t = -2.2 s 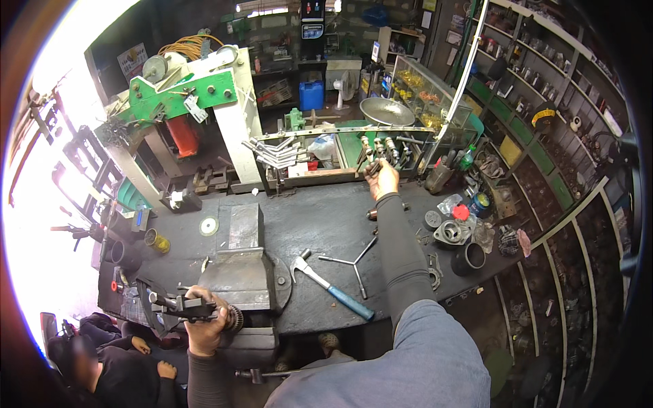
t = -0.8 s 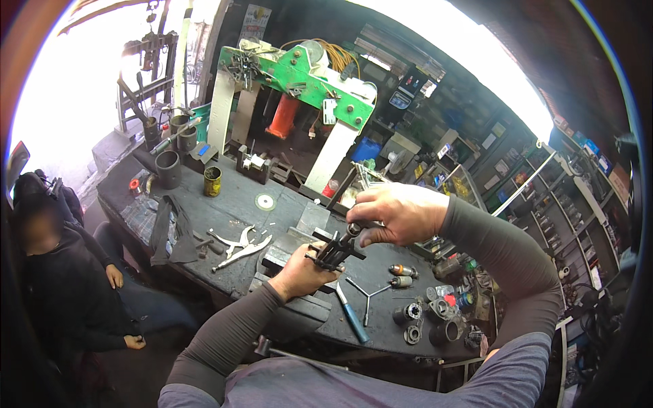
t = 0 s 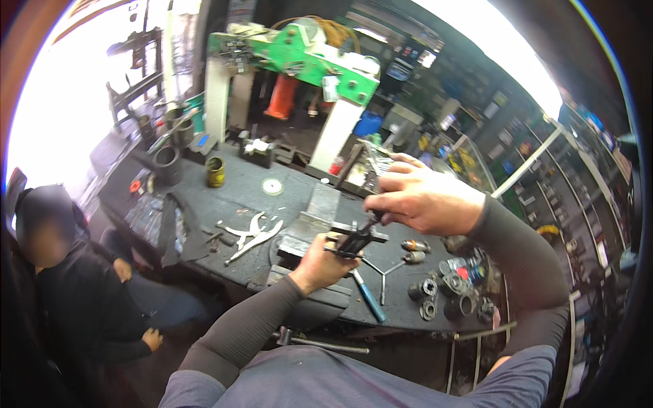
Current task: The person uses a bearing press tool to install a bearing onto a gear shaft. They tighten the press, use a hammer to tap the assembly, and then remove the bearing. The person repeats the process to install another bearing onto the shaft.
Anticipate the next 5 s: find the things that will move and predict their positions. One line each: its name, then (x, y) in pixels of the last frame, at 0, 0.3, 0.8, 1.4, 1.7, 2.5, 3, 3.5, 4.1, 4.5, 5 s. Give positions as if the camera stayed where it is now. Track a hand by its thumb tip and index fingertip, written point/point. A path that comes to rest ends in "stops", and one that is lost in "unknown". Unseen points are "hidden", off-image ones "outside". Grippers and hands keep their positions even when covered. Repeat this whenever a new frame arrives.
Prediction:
left hand: (360, 261)/(358, 253) (364, 263)/(362, 259) (358, 263)/(355, 255) (358, 263)/(356, 255) (361, 263)/(359, 253) (338, 281)/(352, 253) (362, 267)/(356, 257) (355, 265)/(353, 257) (352, 265)/(354, 249) (367, 265)/(347, 262) (328, 272)/(351, 239)
right hand: (388, 227)/(372, 207) (386, 231)/(391, 228) (389, 228)/(369, 217) (386, 226)/(366, 214) (378, 235)/(368, 216) (386, 226)/(363, 213) (380, 230)/(365, 211) (392, 208)/(387, 190) (378, 224)/(364, 210) (378, 222)/(379, 213) (400, 215)/(390, 201)

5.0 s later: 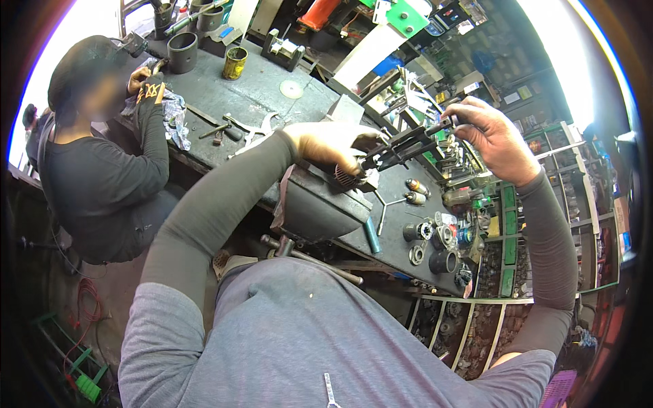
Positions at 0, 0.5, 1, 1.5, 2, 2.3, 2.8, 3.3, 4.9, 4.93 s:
black bearing puller: (400, 149) (410, 144) (406, 146) (410, 150) (401, 145) (402, 146) (387, 146) (393, 140) (389, 136) (391, 134)
left hand: (357, 175)/(383, 147) (402, 179)/(389, 163) (396, 174)/(385, 166) (397, 175)/(396, 166) (385, 175)/(385, 163) (385, 174)/(387, 164) (378, 187)/(379, 157) (387, 177)/(379, 158) (383, 159)/(389, 146) (381, 148)/(389, 146)
right hand: (455, 131)/(447, 115) (446, 131)/(440, 109) (453, 132)/(447, 112) (443, 144)/(439, 120) (442, 136)/(433, 114) (436, 137)/(428, 118) (465, 108)/(462, 93) (428, 126)/(414, 107) (444, 95)/(436, 93) (444, 97)/(435, 93)

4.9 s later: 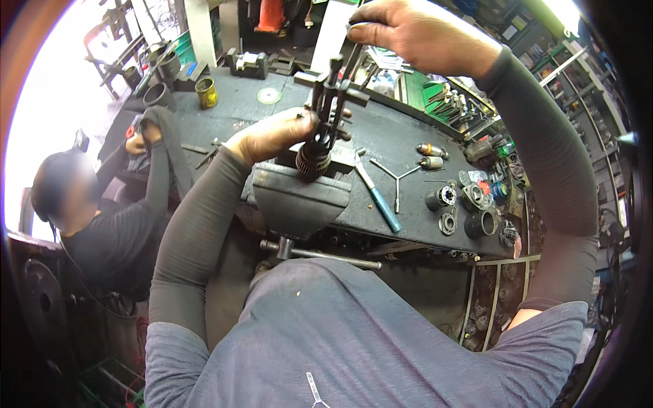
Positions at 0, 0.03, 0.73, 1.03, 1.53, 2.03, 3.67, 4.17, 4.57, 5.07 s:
black bearing puller: (329, 105) (330, 102) (335, 91) (333, 87) (330, 97) (326, 106) (321, 110) (319, 103) (317, 104) (305, 114)
small silver wrench: hidden hidden hidden hidden hidden hidden (369, 68) (298, 46) (294, 47) (282, 66)
left hand: (315, 133)/(345, 114) (309, 122)/(345, 114) (311, 80)/(348, 95) (335, 110)/(347, 115) (349, 128)/(341, 133) (346, 140)/(339, 127) (339, 138)/(333, 134) (332, 132)/(331, 114) (322, 120)/(331, 118) (312, 131)/(319, 113)
right hand: (350, 34)/(356, 37) (349, 37)/(353, 39) (353, 40)/(338, 33) (357, 36)/(342, 31) (315, 59)/(342, 52) (333, 84)/(356, 85) (388, 58)/(388, 32) (319, 21)/(296, 31) (303, 59)/(290, 42) (308, 59)/(283, 38)

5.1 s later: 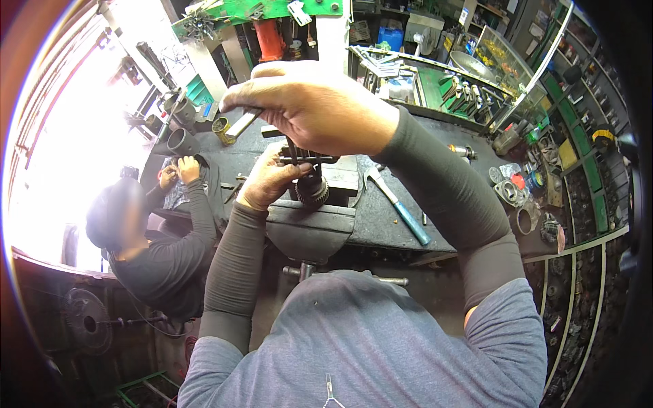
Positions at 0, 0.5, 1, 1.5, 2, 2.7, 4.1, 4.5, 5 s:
black bearing puller: (298, 151) (255, 128) (243, 177) (272, 182) (263, 175) stops
small silver wrench: (242, 124) (344, 155) (317, 175) (417, 205) (402, 188) stops
blue-handled claw hammer: (397, 205) (397, 205) (397, 205) (397, 205) (389, 194) (396, 195) (405, 208) (370, 212) (377, 215)
small round metal bearing: hidden (311, 176) (311, 176) (311, 176) (311, 176) (301, 178) (303, 179) (301, 177) (298, 153)
left hand: (307, 167)/(315, 146) (259, 140)/(262, 122) (250, 190)/(253, 185) (275, 200)/(269, 184) (292, 198)/(279, 166) (294, 192)/(288, 172) (304, 189)/(295, 174) (307, 187)/(296, 174) (297, 165)/(284, 148)
right hand: (259, 114)/(227, 105) (329, 182)/(329, 148) (315, 184)/(307, 161) (419, 214)/(421, 207) (405, 198)/(406, 189) (391, 204)/(393, 192) (391, 200)/(389, 184) (361, 214)/(346, 195) (369, 208)/(360, 189)

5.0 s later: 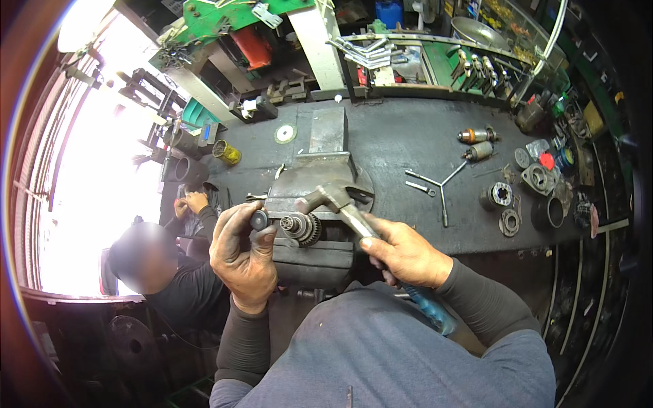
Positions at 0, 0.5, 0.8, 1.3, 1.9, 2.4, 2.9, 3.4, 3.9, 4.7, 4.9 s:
blue-handled claw hammer: (377, 245) (419, 219) (413, 219) (415, 225) stops
small round metal bearing: (259, 219) (253, 238) (242, 245) (280, 220) (292, 217) hidden hidden hidden hidden (326, 294) (362, 307)
left hand: (268, 224)/(253, 204) (251, 237)/(252, 230) (242, 240)/(243, 232) (285, 210)/(290, 208) (300, 210)/(304, 209) (296, 242)/(296, 218) (296, 248)/(293, 220) (307, 249)/(305, 221) (296, 248)/(289, 222) (334, 295)/(345, 275) (361, 299)/(363, 288)
right hand: (364, 244)/(357, 215) (408, 214)/(415, 194) (400, 205)/(403, 194) (332, 248)/(335, 235) (372, 259)/(372, 252) (375, 255)/(376, 250) (376, 230)/(377, 227) (377, 238)/(377, 233) (377, 239)/(377, 234) (401, 293)/(398, 287) (416, 301)/(416, 292)

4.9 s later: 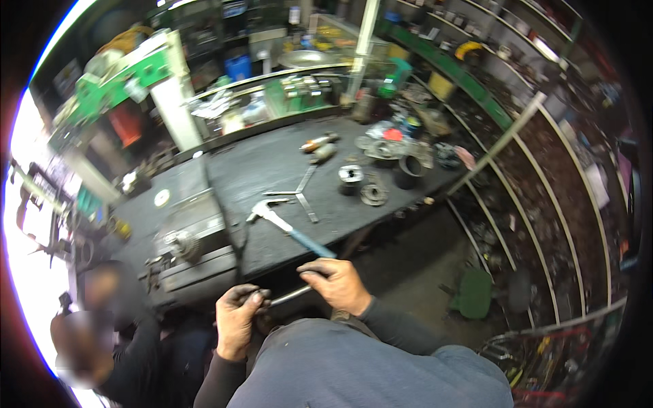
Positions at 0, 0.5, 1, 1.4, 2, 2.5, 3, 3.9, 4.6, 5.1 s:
black bearing puller: (151, 273) (151, 273) (151, 273) (151, 273) (151, 273) (151, 273) (151, 273) (151, 273) (151, 273) (150, 245)
small round metal bearing: (260, 296) (376, 262) (412, 220) (410, 201) (431, 167) (401, 171) hidden hidden hidden hidden
left hand: (259, 293)/(258, 286) (381, 259)/(379, 250) (410, 217)/(410, 213) (408, 200)/(405, 196) (412, 190)/(407, 181) (388, 253)/(379, 248) (377, 292)/(366, 290) (297, 376)/(287, 376) (180, 282)/(167, 276) (160, 255)/(160, 255)
right hand: (306, 274)/(303, 269) (424, 268)/(419, 266) (435, 224)/(431, 222) (415, 197)/(408, 200) (430, 170)/(427, 166) (401, 174)/(401, 168) (427, 145)/(426, 144) (266, 238)/(258, 229) (237, 256)/(229, 248) (258, 254)/(257, 241)

